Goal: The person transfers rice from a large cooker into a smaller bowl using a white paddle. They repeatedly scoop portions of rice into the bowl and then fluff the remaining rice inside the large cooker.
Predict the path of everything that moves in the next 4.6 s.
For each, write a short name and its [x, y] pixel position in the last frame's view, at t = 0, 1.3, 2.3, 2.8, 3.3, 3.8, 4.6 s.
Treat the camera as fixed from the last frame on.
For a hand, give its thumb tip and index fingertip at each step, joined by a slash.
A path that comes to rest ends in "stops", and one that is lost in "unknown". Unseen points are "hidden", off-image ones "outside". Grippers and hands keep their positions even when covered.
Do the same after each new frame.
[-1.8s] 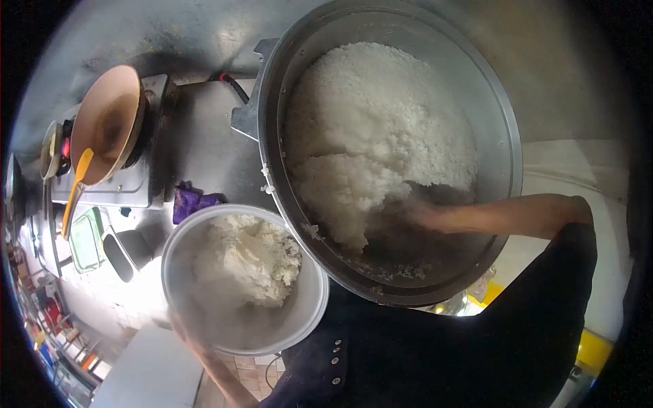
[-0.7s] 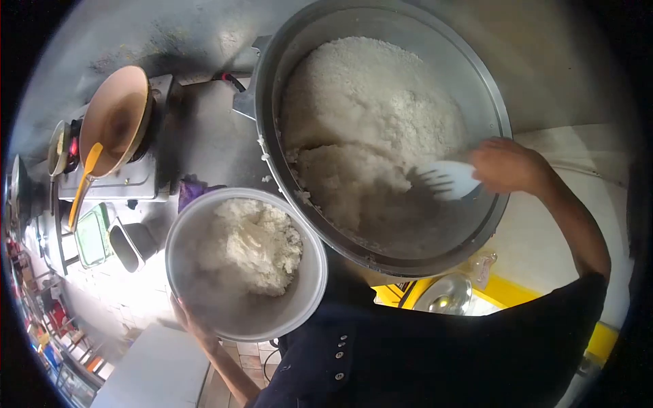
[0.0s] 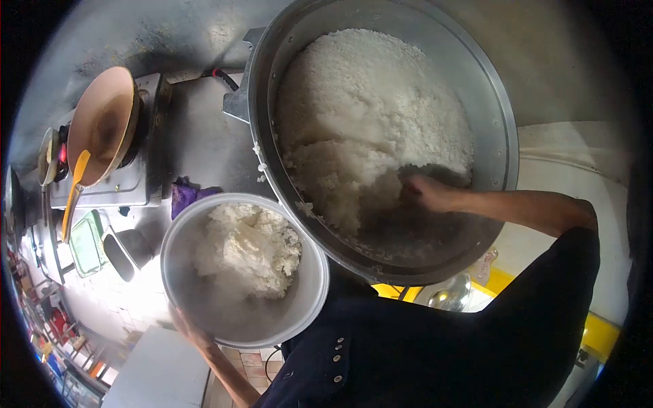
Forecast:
white slotted rice paddle: hidden [430, 195] [438, 187] [345, 285] [275, 328] [489, 196] [467, 190]
right hand: [404, 196]/[404, 195] [429, 210]/[429, 198] [458, 206]/[456, 193] [387, 316]/[394, 298] [332, 338]/[327, 326] [538, 213]/[537, 199] [372, 154]/[379, 152]

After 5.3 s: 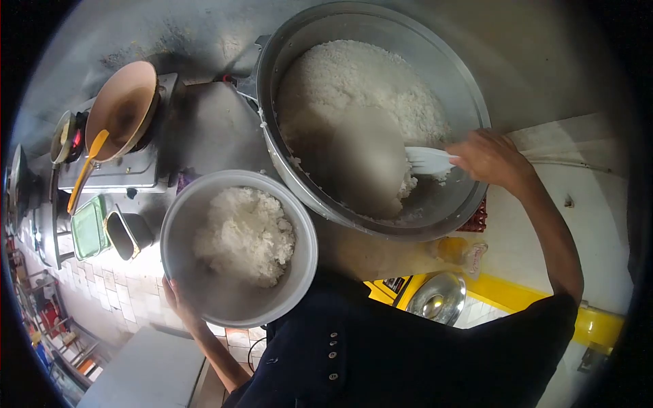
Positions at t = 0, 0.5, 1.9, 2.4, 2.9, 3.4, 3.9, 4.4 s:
white slotted rice paddle: [428, 160] [404, 174] hidden hidden [423, 170] [289, 245] [256, 315] [212, 332]
round grey metal bowl: [239, 248] [239, 248] [238, 249] [238, 248] [238, 248] [226, 262] [218, 269] [213, 274]
right hand: [454, 161]/[452, 152] [413, 176]/[419, 178] [378, 175]/[374, 175] [380, 164]/[383, 170] [418, 141]/[425, 159] [320, 268]/[324, 261] [283, 326]/[272, 314] [221, 337]/[227, 324]

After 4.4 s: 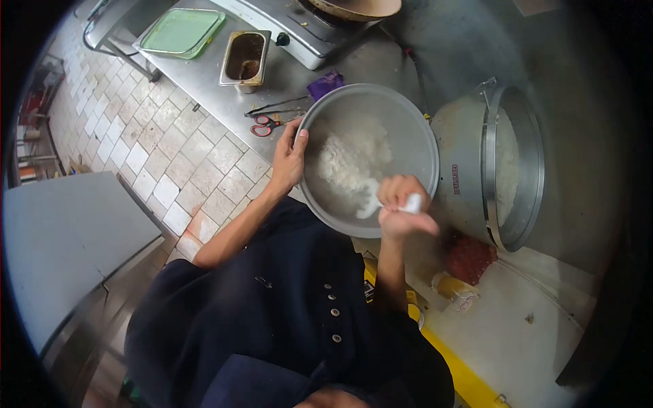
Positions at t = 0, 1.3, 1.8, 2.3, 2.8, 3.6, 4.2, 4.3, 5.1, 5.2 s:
white slotted rice paddle: [380, 201] [394, 177] [388, 153] [408, 188] [558, 209] [542, 213] [536, 208] [534, 206] [523, 192] [523, 188]
round grey metal bowl: [367, 160] [367, 158] [366, 159] [369, 160] [371, 163] [351, 156] [335, 156] [335, 157] [354, 161] [353, 162]
left hand: [307, 130]/[310, 121] [305, 130]/[310, 121] [306, 129]/[310, 119] [308, 129]/[310, 119] [306, 134]/[302, 122] [304, 138]/[298, 124] [283, 139]/[277, 123] [284, 134]/[277, 125] [309, 135]/[296, 125] [307, 135]/[297, 123]
right hand: [434, 205]/[403, 203] [444, 161]/[429, 176] [448, 159]/[427, 170] [477, 180]/[444, 191] [617, 261]/[599, 251] [571, 208]/[560, 218] [552, 186]/[553, 203] [547, 184]/[550, 202] [533, 161]/[537, 177] [533, 152]/[537, 167]

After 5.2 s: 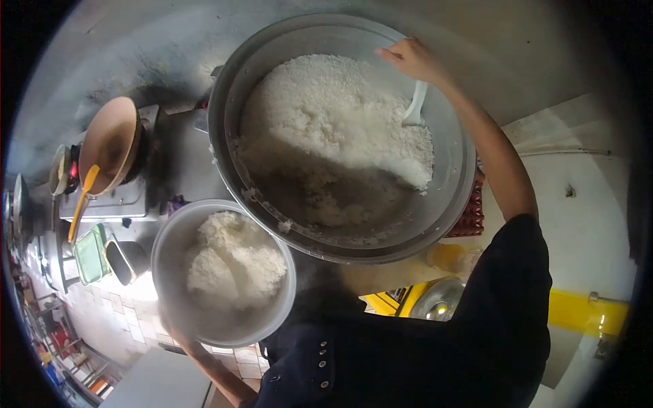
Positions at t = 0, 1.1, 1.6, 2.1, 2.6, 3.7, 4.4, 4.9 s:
white slotted rice paddle: [415, 106] [413, 140] [417, 150] [411, 164] [403, 181] hidden hidden hidden
right hand: [379, 53]/[407, 61] [416, 145]/[435, 135] [430, 144]/[442, 135] [380, 177]/[391, 172] [434, 173]/[444, 174] [352, 203]/[352, 206] [359, 203]/[353, 194] [351, 189]/[353, 187]

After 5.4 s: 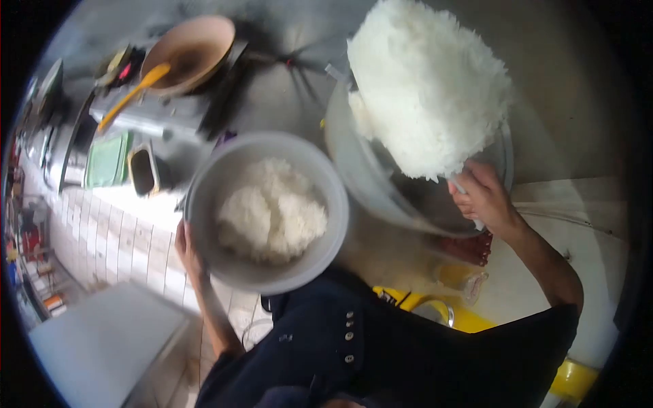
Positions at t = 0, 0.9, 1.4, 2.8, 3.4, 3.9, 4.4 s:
white slotted rice paddle: [456, 185] [299, 247] [488, 164] [444, 118] [435, 122] [434, 130] [432, 175]
right hand: [449, 172]/[454, 193] [342, 264]/[350, 260] [526, 193]/[525, 190] [441, 122]/[445, 122] [448, 129]/[450, 126] [448, 134]/[454, 130] [439, 174]/[445, 176]

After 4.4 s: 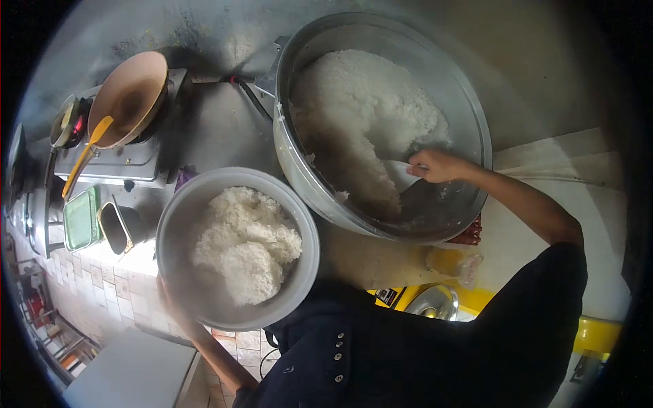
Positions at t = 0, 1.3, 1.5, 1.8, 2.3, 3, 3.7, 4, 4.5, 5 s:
white slotted rice paddle: [402, 173] hidden hidden hidden [249, 269] [290, 298] [405, 87] [372, 81] [357, 78] [354, 77]
right hand: [410, 171]/[418, 171] [407, 172]/[399, 151] [430, 146]/[426, 122] [468, 140]/[461, 94] [295, 271]/[296, 257] [369, 300]/[355, 287] [428, 73]/[429, 75] [386, 74]/[392, 68] [375, 66]/[376, 51] [362, 84]/[364, 68]

